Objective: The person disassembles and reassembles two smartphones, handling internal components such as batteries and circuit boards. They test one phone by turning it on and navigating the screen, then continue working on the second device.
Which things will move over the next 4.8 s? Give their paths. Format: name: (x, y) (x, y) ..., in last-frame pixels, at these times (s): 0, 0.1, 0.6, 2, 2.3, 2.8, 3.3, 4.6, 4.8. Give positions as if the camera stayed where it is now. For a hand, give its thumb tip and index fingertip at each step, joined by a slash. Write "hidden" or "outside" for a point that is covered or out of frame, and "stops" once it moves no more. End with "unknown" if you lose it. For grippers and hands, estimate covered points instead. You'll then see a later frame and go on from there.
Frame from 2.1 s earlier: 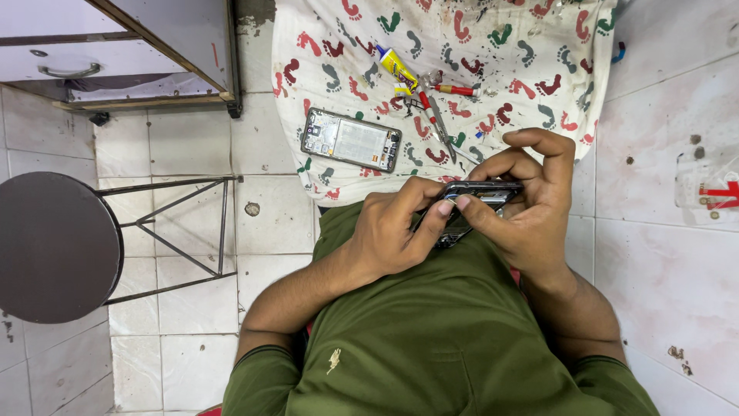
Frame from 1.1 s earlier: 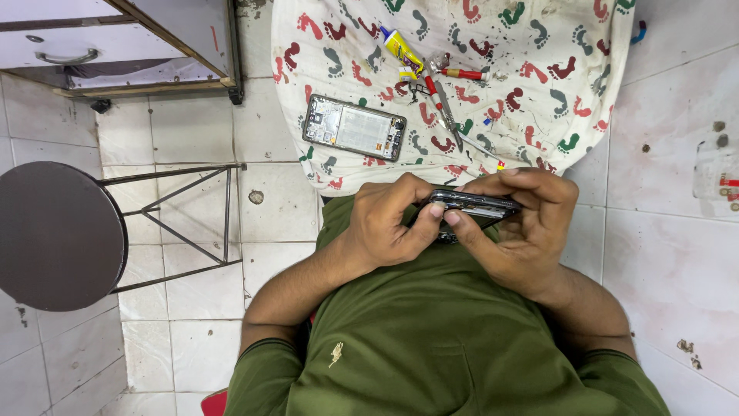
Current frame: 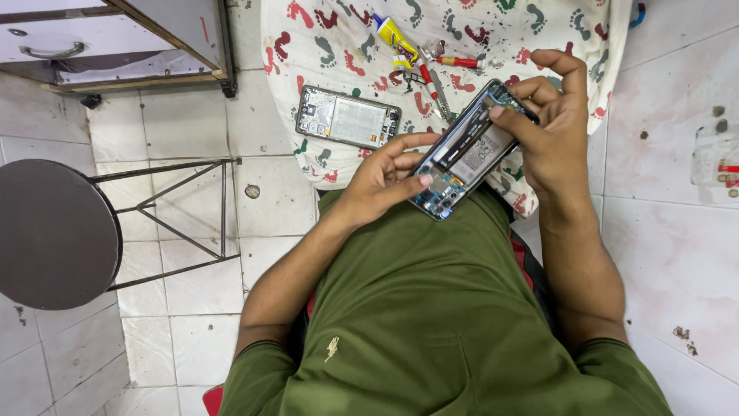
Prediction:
smartphone with exposed battery and circuit board: (471, 149) (466, 142) (439, 119) (428, 193) (415, 197) (405, 194) (391, 172) (389, 153) (388, 150)
left hand: (430, 180)/(440, 137) (426, 171)/(433, 129) (401, 150)/(400, 107) (412, 208)/(406, 193) (401, 201)/(396, 188) (402, 208)/(387, 183) (392, 179)/(383, 166) (372, 127)/(384, 117) (374, 127)/(384, 116)
right hand: (494, 111)/(538, 56) (494, 104)/(538, 58) (472, 135)/(511, 61) (439, 194)/(438, 191) (438, 196)/(455, 203) (442, 192)/(452, 200) (421, 184)/(433, 175) (412, 158)/(412, 128) (413, 159)/(414, 128)

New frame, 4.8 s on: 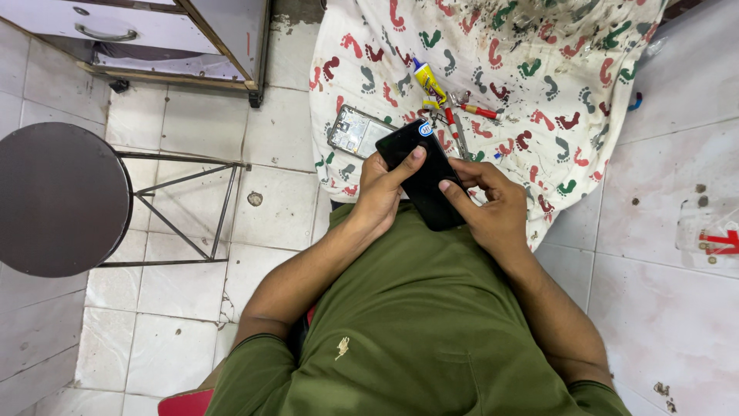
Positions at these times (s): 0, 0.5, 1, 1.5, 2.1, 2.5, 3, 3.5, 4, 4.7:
smartphone with exposed battery and circuit board: (425, 176) (425, 175) (425, 176) (434, 191) (476, 188) (473, 192) (460, 204) (463, 203) (437, 159) (343, 142)
left hand: (419, 152)/(426, 146) (420, 153)/(425, 146) (419, 152)/(425, 145) (440, 228)/(443, 223) (425, 177)/(430, 140) (442, 194)/(451, 175) (441, 183)/(428, 200) (437, 182)/(428, 194) (377, 135)/(395, 138) (321, 121)/(351, 106)
right hand: (446, 187)/(452, 161) (448, 188)/(453, 164) (447, 188)/(454, 159) (480, 182)/(469, 147) (494, 183)/(520, 147) (492, 183)/(510, 150) (472, 204)/(486, 170) (479, 197)/(496, 168) (459, 191)/(476, 151) (474, 165)/(474, 145)

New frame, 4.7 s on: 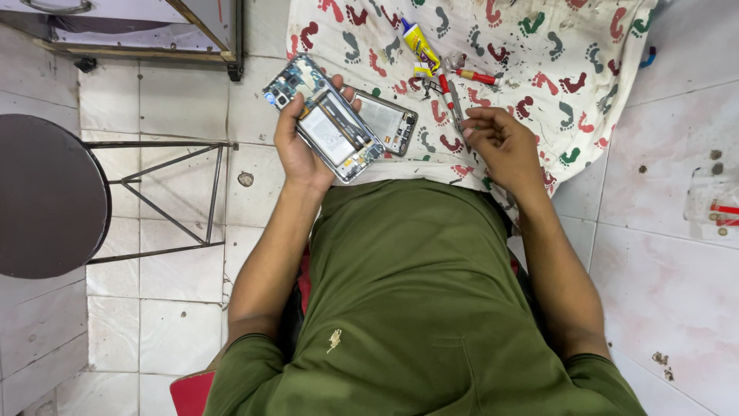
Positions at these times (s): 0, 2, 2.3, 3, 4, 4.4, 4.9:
smartphone with exposed battery and circuit board: (324, 119) (332, 117) (323, 113) (301, 116) (355, 157) (359, 170) (360, 195)
left hand: (298, 97)/(331, 77) (315, 99)/(345, 80) (308, 95)/(336, 76) (280, 103)/(310, 78) (298, 118)/(358, 103) (300, 125)/(366, 111) (281, 162)/(378, 123)
right hand: (470, 136)/(470, 114) outside outside (421, 104)/(415, 80) (396, 210)/(382, 168) (396, 225)/(382, 187) (416, 241)/(389, 202)

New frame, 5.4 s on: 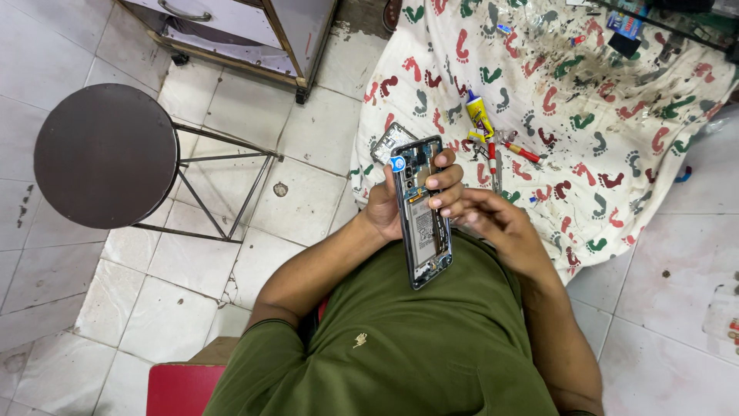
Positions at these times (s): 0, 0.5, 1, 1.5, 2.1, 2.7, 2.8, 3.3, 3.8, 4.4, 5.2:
smartphone with exposed battery and circuit board: (423, 213) (406, 112) (421, 130) (430, 132) (438, 125) (442, 124) (442, 124) (437, 124) (429, 123) (466, 156) (473, 193)
left hand: (381, 173)/(438, 164) (344, 49)/(398, 74) (392, 55)/(417, 52) (398, 65)/(430, 63) (397, 71)/(448, 68) (397, 74)/(448, 71) (396, 73)/(446, 70) (396, 71)/(442, 70) (391, 69)/(436, 62) (414, 114)/(492, 109) (459, 159)/(534, 190)
right hand: (464, 224)/(454, 205) (437, 208)/(430, 190) (441, 195)/(437, 177) (448, 188)/(456, 182) (442, 188)/(464, 186) (442, 187)/(464, 186) (443, 187)/(465, 186) (450, 187)/(464, 187) (471, 205)/(474, 209) (467, 216)/(509, 167) (525, 189)/(482, 198)

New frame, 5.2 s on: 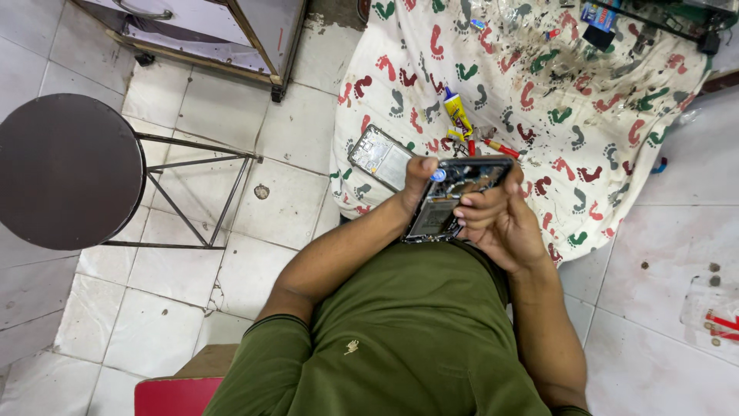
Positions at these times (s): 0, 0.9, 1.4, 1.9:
smartphone with exposed battery and circuit board: (450, 200) (465, 197) (461, 197) (458, 196)
left hand: (433, 166)/(512, 193) (431, 136)/(507, 176) (427, 135)/(499, 178) (423, 136)/(497, 182)
right hand: (506, 186)/(464, 198) (496, 178)/(449, 184) (496, 175)/(456, 178) (489, 181)/(457, 179)

